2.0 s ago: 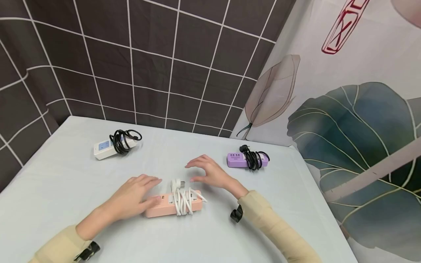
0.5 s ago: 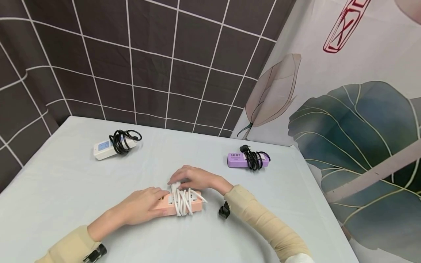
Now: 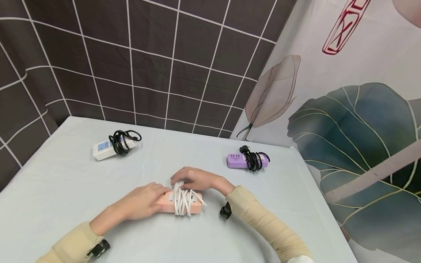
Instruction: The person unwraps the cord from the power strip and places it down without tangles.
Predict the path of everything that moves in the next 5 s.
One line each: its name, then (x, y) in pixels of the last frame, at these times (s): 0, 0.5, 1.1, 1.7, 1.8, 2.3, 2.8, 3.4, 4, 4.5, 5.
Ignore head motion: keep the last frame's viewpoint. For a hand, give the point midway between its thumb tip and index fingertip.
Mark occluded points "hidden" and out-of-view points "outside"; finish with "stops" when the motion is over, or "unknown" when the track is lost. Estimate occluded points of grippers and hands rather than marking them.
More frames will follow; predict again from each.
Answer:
pink power strip with white cord: (174, 202) (174, 203) (174, 203) (174, 204) (174, 204) (174, 204) (175, 203) (172, 195) (169, 185) (168, 181) (168, 180)
left hand: (169, 199) (170, 200) (169, 202) (169, 204) (169, 204) (169, 205) (171, 204) (167, 195) (164, 187) (162, 183) (162, 182)
right hand: (178, 187) (178, 189) (177, 189) (177, 189) (178, 190) (179, 189) (181, 188) (183, 183) (190, 178) (198, 187) (205, 193)

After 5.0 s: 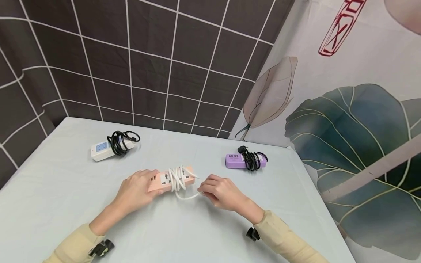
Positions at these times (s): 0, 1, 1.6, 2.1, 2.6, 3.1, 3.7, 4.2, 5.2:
pink power strip with white cord: (167, 180) (167, 182) (168, 186) (170, 189) (170, 192) (169, 192) (168, 191) (167, 190) (162, 184)
left hand: (161, 183) (161, 184) (162, 187) (164, 190) (164, 194) (163, 194) (162, 193) (162, 192) (157, 184)
right hand: (204, 193) (207, 190) (209, 184) (212, 176) (214, 169) (216, 165) (219, 162) (222, 162) (231, 176)

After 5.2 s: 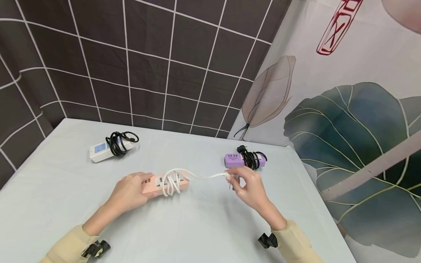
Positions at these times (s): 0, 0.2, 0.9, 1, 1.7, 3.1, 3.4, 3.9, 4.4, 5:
pink power strip with white cord: (161, 184) (161, 183) (157, 176) (156, 175) (155, 171) (160, 172) (162, 174) (167, 182) (170, 189) (169, 190)
left hand: (156, 185) (155, 183) (150, 178) (149, 177) (148, 173) (152, 174) (154, 176) (161, 183) (164, 190) (163, 191)
right hand: (230, 176) (232, 180) (230, 196) (230, 198) (233, 201) (226, 189) (224, 186) (222, 179) (221, 174) (222, 169)

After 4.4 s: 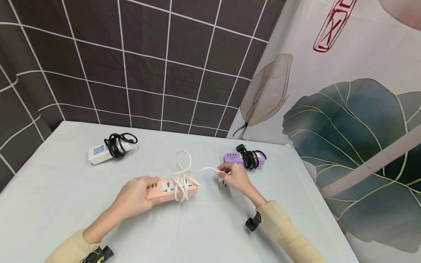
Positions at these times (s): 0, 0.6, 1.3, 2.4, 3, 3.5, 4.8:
pink power strip with white cord: (169, 189) (168, 190) (164, 188) (157, 181) (156, 177) (157, 177) (166, 182)
left hand: (163, 190) (162, 192) (158, 188) (150, 183) (148, 179) (150, 178) (159, 184)
right hand: (220, 173) (221, 169) (225, 170) (233, 184) (236, 192) (234, 193) (227, 183)

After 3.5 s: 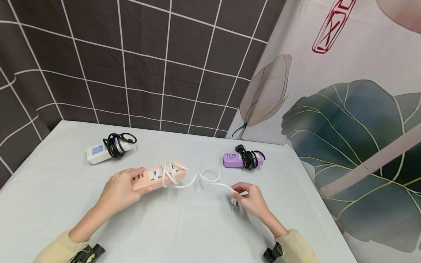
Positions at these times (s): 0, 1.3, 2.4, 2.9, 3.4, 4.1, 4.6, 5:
pink power strip with white cord: (157, 178) (165, 182) (172, 193) (172, 198) (168, 199) (164, 195) (161, 191) (159, 186)
left hand: (149, 179) (158, 184) (165, 195) (165, 200) (162, 201) (157, 197) (154, 192) (151, 188)
right hand: (233, 193) (226, 183) (221, 173) (221, 169) (223, 168) (228, 169) (231, 175) (233, 179)

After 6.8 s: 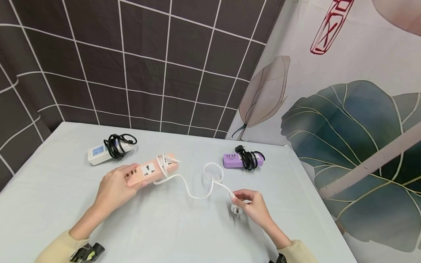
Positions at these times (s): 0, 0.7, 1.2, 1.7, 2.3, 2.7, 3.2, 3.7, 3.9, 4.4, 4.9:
pink power strip with white cord: (151, 172) (153, 171) (154, 172) (153, 172) (154, 172) (155, 173) (157, 173) (159, 174) stops
left hand: (143, 175) (144, 174) (145, 175) (144, 175) (146, 176) (146, 176) (149, 175) (150, 176) stops
right hand: (234, 199) (233, 198) (236, 195) (243, 197) (250, 194) (248, 192) (231, 182) (205, 183) (197, 186) (190, 191) (193, 188)

